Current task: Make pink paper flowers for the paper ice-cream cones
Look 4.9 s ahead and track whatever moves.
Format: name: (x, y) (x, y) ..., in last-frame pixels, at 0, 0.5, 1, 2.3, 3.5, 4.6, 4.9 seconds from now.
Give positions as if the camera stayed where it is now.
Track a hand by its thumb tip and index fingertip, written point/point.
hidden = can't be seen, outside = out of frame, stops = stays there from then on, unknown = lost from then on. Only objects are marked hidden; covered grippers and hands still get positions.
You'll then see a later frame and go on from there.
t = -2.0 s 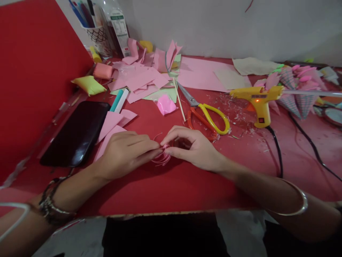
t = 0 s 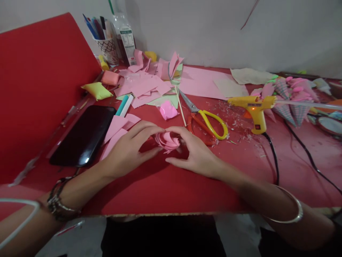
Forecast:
pink paper spiral flower: (169, 141) (169, 139) (170, 144) (176, 139) stops
pink paper cone: (115, 126) (115, 126) (115, 126) (131, 122) (148, 112) (156, 115) (162, 119)
yellow hot glue gun: (254, 107) (254, 107) (254, 107) (254, 107) (254, 107) (272, 78) (230, 112)
left hand: (161, 145)/(165, 134) (158, 144)/(167, 132) (156, 144)/(163, 136) (141, 122)/(138, 116) (152, 114)/(152, 106) (150, 117)/(155, 110) (152, 119)/(156, 114)
right hand: (167, 158)/(164, 133) (169, 150)/(164, 131) (169, 151)/(163, 139) (178, 150)/(168, 124) (245, 147)/(236, 137) (249, 95)/(255, 108) (212, 124)/(217, 131)

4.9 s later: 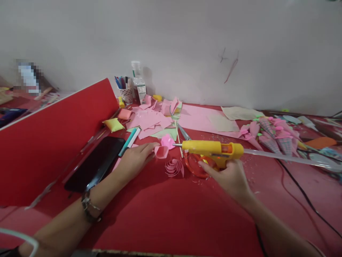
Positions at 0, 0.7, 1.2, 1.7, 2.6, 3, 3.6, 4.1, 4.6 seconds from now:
pink paper cone: (161, 151) (165, 154) (164, 157) (164, 157) (162, 156) (163, 156) (164, 154) (165, 161) (164, 161)
yellow hot glue gun: (215, 150) (205, 158) (204, 159) (202, 156) (203, 155) (205, 155) (207, 162) (205, 162) (203, 161)
left hand: (153, 152)/(156, 147) (157, 153)/(159, 150) (154, 154)/(160, 151) (157, 153)/(161, 151) (156, 154)/(159, 150) (155, 153)/(158, 150) (157, 153)/(158, 152) (159, 157)/(164, 152) (160, 158)/(163, 154)
right hand: (200, 160)/(205, 166) (195, 167)/(196, 160) (200, 170)/(200, 172) (197, 172)/(198, 174) (205, 169)/(197, 166) (210, 168)/(206, 171) (207, 163)/(205, 156) (197, 169)/(202, 151) (201, 169)/(201, 155)

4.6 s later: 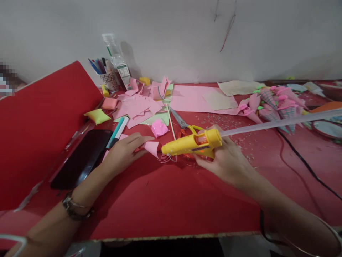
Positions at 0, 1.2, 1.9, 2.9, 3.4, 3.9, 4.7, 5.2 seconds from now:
pink paper cone: (152, 148) (153, 153) (150, 148) (147, 144) (146, 145) (138, 133) stops
yellow hot glue gun: (196, 143) (198, 144) (230, 109) (236, 119) stops
left hand: (147, 145)/(152, 141) (153, 156)/(154, 156) (149, 154)/(148, 156) (145, 152)/(144, 154) (145, 152)/(146, 152) (140, 140)/(139, 145) stops
right hand: (195, 152)/(194, 136) (199, 149)/(199, 145) (224, 121)/(227, 113) unknown

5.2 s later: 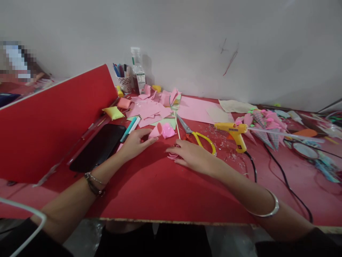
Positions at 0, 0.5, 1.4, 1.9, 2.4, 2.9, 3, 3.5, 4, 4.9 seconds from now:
pink paper spiral flower: (173, 154) (174, 157) (181, 139) (180, 141) (179, 143) (179, 144) (179, 144) (178, 148) (178, 149) (176, 149)
pink paper cone: (156, 131) (158, 134) (168, 144) (168, 145) (168, 146) (169, 147) (169, 147) (169, 150) stops
left hand: (158, 137)/(154, 141) (159, 139)/(152, 144) (165, 150)/(159, 155) (167, 150)/(158, 155) (167, 151)/(163, 152) (167, 151)/(159, 154) (167, 151)/(159, 153) (168, 155)/(157, 155) (166, 155)/(155, 156) (165, 154)/(158, 154)
right hand: (174, 159)/(166, 152) (172, 163)/(169, 162) (181, 138)/(181, 134) (179, 140)/(179, 137) (179, 143)/(180, 140) (179, 146)/(177, 138) (179, 147)/(176, 140) (177, 149)/(175, 148) (177, 150)/(175, 150) (176, 154)/(174, 152)

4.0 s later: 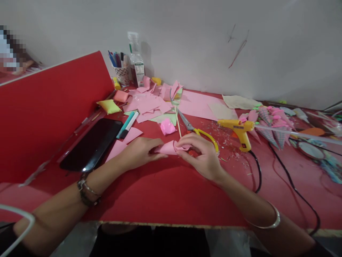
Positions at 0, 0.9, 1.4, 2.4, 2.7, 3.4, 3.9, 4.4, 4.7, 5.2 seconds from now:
pink paper spiral flower: (179, 148) (176, 148) (177, 148) (175, 149) (175, 149) (171, 151) (167, 154) (168, 154) (168, 154) (174, 148)
pink paper cone: (169, 148) (167, 148) (167, 148) (166, 149) (167, 149) (162, 150) (161, 153) (162, 153) (162, 153) (166, 149)
left hand: (166, 154)/(154, 155) (164, 153)/(157, 152) (166, 153)/(153, 151) (166, 153)/(155, 154) (164, 152)/(155, 153) (163, 155)/(158, 155) (162, 156)/(157, 158) (164, 156)/(157, 159) (163, 155)/(157, 159) (167, 156)/(169, 149)
right hand: (178, 150)/(176, 149) (177, 154)/(175, 152) (178, 153)/(174, 150) (176, 153)/(174, 153) (175, 154)/(173, 154) (176, 156)/(173, 153) (173, 161)/(168, 159) (173, 161)/(168, 161) (171, 160)/(167, 160) (170, 161)/(170, 143)

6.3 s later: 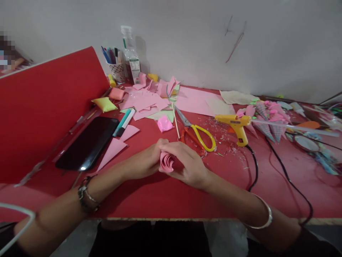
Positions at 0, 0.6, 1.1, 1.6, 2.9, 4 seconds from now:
pink paper spiral flower: (167, 161) (168, 157) (163, 152) (153, 134) (157, 134) (157, 134)
pink paper cone: (164, 164) (165, 163) (166, 154) (161, 139) (167, 137) (167, 138)
left hand: (169, 161)/(172, 160) (170, 162)/(169, 159) (168, 163)/(168, 158) (167, 148)/(166, 148) (155, 130)/(162, 134) (156, 131)/(159, 132)
right hand: (161, 169)/(158, 151) (162, 164)/(161, 153) (161, 165)/(160, 144) (167, 151)/(162, 136) (172, 144)/(165, 139) (172, 145)/(165, 137)

